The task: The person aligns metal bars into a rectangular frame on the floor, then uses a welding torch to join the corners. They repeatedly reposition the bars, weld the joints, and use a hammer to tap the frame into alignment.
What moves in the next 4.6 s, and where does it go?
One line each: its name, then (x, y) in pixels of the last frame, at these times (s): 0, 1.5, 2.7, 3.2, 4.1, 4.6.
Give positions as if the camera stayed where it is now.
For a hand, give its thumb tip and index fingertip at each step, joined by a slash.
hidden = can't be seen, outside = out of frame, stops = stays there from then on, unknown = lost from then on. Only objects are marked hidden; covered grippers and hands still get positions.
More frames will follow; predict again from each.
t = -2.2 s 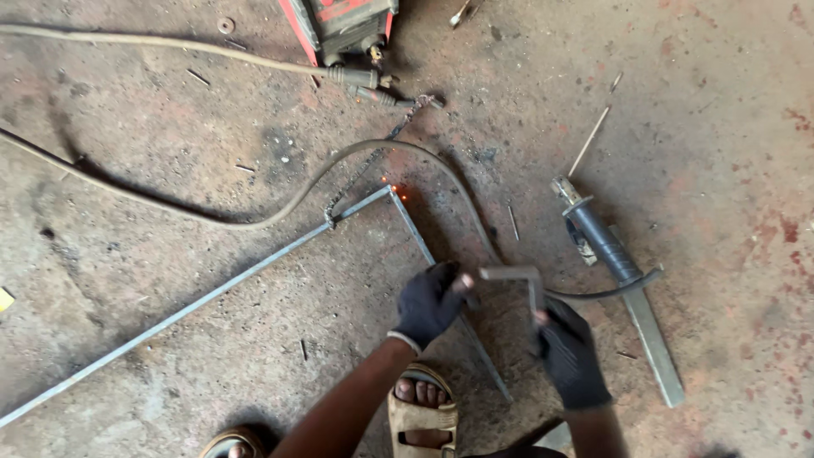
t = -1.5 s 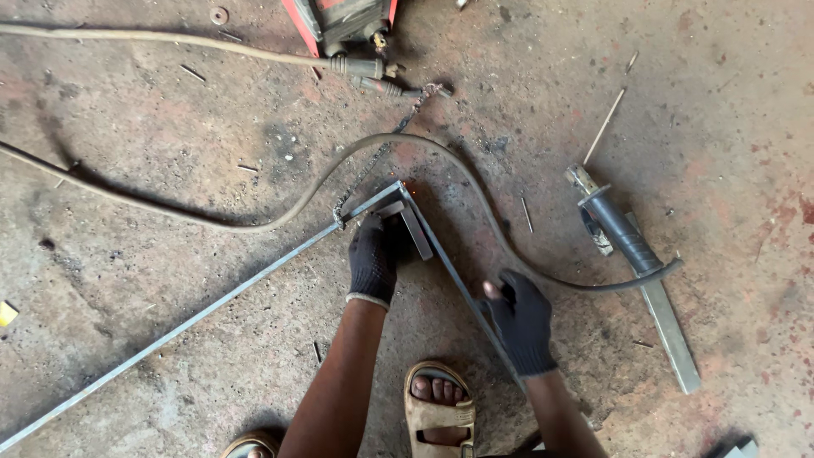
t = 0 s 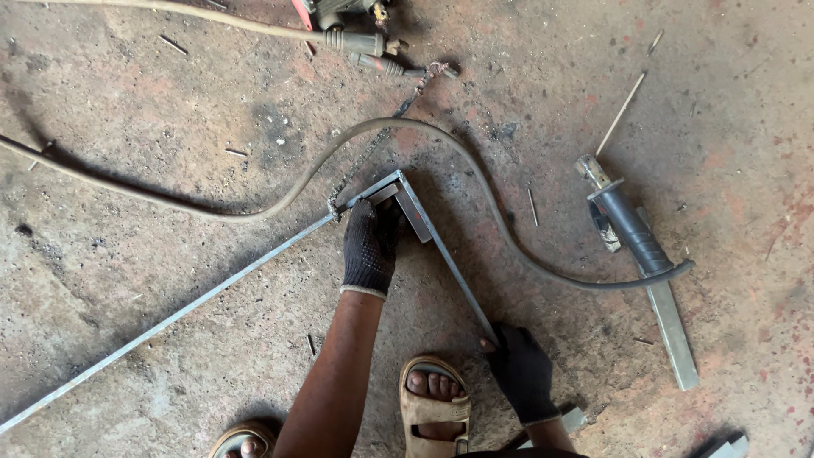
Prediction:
small metal try square: (406, 200) (417, 363) (508, 277) (443, 172) (438, 195) (360, 272)
left hand: (362, 204)/(374, 196) (337, 252)/(291, 208) (441, 284)/(426, 238) (489, 297)/(497, 271) (477, 292)/(485, 275) (472, 306)/(483, 281)
right hand: (483, 341)/(496, 329) (448, 407)/(441, 405) (501, 312)/(504, 319) (460, 206)/(458, 201) (449, 219)/(455, 229) (562, 213)/(598, 196)

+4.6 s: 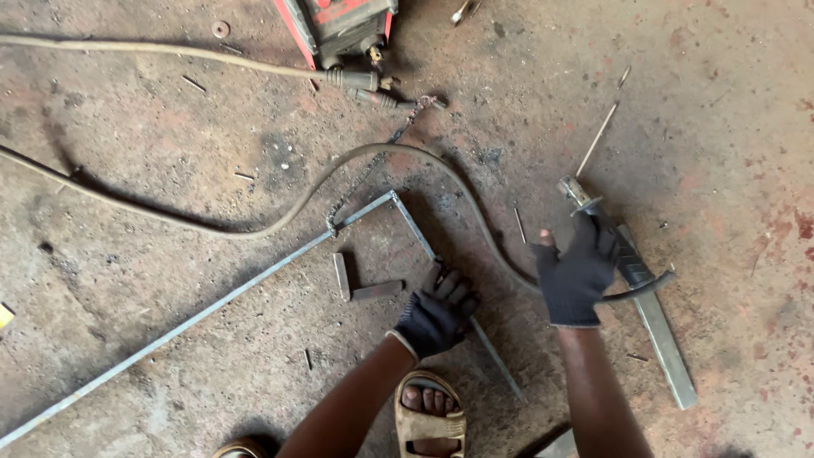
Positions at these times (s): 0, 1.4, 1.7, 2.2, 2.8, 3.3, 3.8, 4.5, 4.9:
small metal try square: (356, 290) (405, 218) (408, 214) (409, 213) (410, 216) (409, 214) (408, 216) (427, 268) (429, 269)
welding electrode holder with rod: (608, 237) (608, 237) (608, 237) (608, 237) (608, 237) (608, 237) (608, 237) (551, 260) (509, 281)
left hand: (464, 323)/(474, 298) (381, 219)/(395, 212) (378, 214)/(389, 209) (375, 214)/(387, 211) (375, 217)/(385, 214) (375, 216)/(386, 211) (372, 215)/(387, 210) (447, 272)/(443, 281) (454, 274)/(447, 293)
right hand: (543, 230)/(576, 213) (416, 259)/(443, 230) (436, 293)/(460, 259) (445, 287)/(461, 271) (446, 290)/(463, 270) (446, 290)/(464, 270) (484, 266)/(518, 245) (539, 297)/(544, 245) (493, 322)/(498, 274)

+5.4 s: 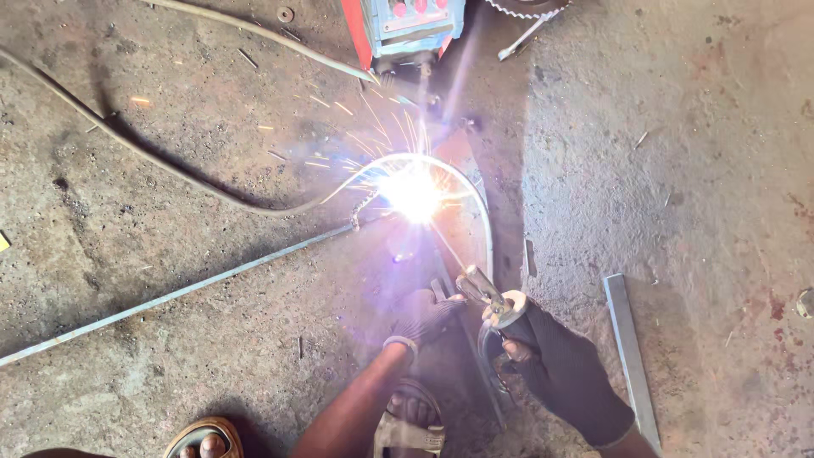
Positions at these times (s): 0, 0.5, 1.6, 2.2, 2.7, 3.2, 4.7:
small metal try square: (439, 289) hidden (441, 285) (442, 284) (442, 283) (442, 284) (429, 274)
welding electrode holder with rod: (506, 312) (509, 307) (507, 308) (511, 305) (510, 304) (511, 303) (591, 265)
left hand: (463, 298)/(445, 322) (463, 299)/(443, 314) (468, 292)/(446, 309) (465, 290)/(451, 298) (467, 291)/(452, 311) (467, 294)/(456, 312) (448, 283)/(444, 294)
right hand: (510, 342)/(514, 292) (511, 335)/(514, 302) (508, 337)/(514, 292) (516, 328)/(518, 313) (511, 331)/(520, 283) (508, 330)/(513, 292) (575, 282)/(617, 258)

